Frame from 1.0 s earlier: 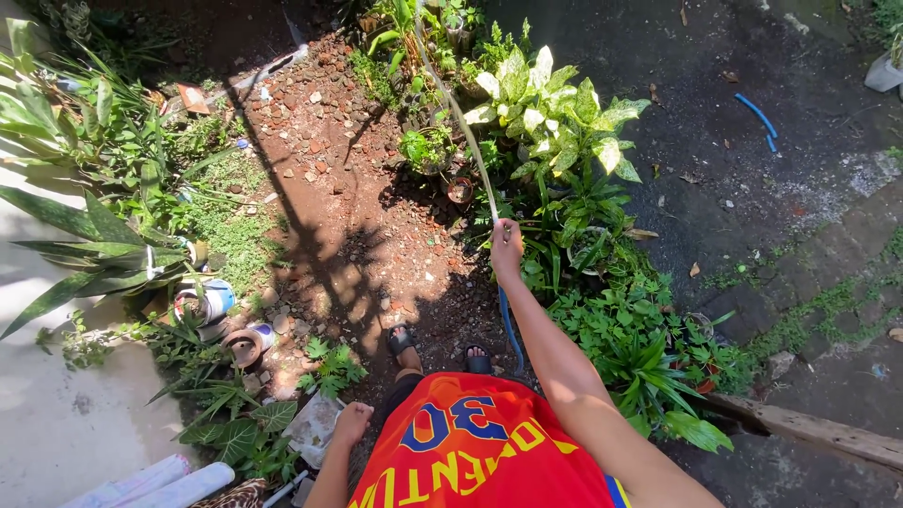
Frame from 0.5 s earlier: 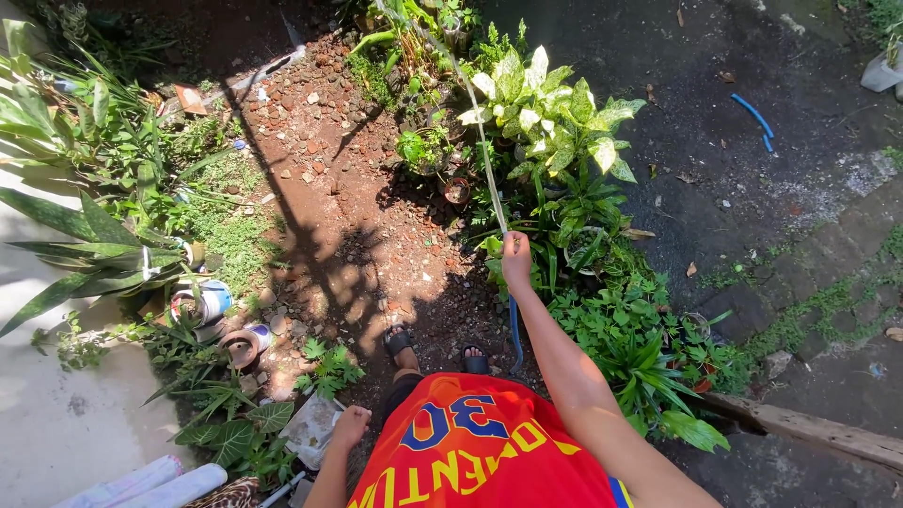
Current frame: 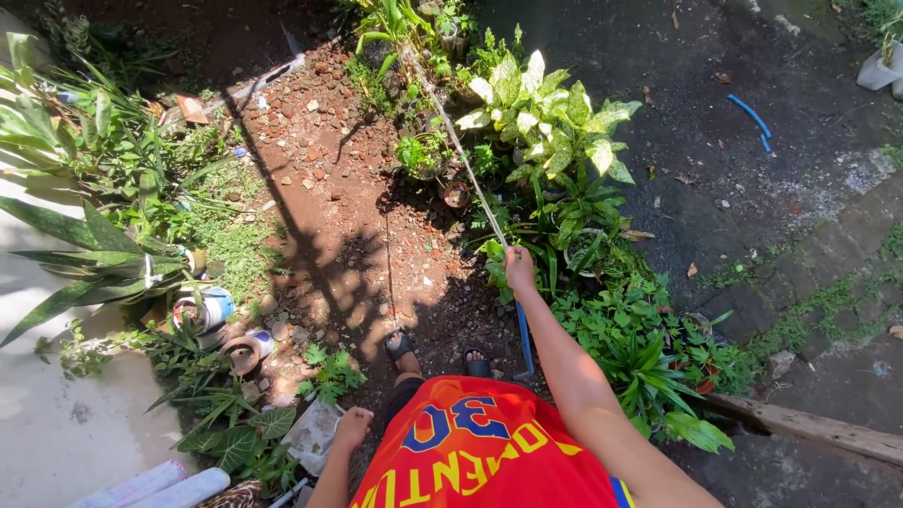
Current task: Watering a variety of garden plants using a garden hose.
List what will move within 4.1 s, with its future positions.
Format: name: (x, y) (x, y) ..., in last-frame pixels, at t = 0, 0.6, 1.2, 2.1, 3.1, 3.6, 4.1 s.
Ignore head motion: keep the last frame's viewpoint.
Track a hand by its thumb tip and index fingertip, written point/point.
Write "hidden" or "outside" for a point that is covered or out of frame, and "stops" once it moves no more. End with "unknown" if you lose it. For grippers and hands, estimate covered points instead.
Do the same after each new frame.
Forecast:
right hand: (508, 246)/(508, 250) (505, 233)/(503, 235) (501, 228)/(501, 231) (502, 227)/(501, 230) (504, 213)/(501, 215) (504, 220)/(501, 222) (508, 220)/(506, 220)

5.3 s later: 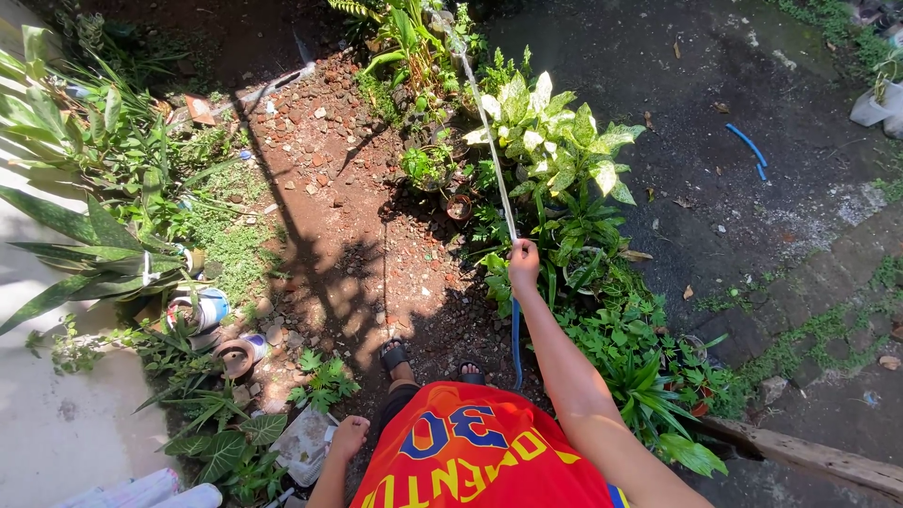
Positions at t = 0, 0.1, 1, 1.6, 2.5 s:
left hand: (371, 417)/(368, 421) (370, 417)/(368, 421) (385, 422)/(384, 441) (385, 422)/(384, 440) (130, 351)/(123, 350)

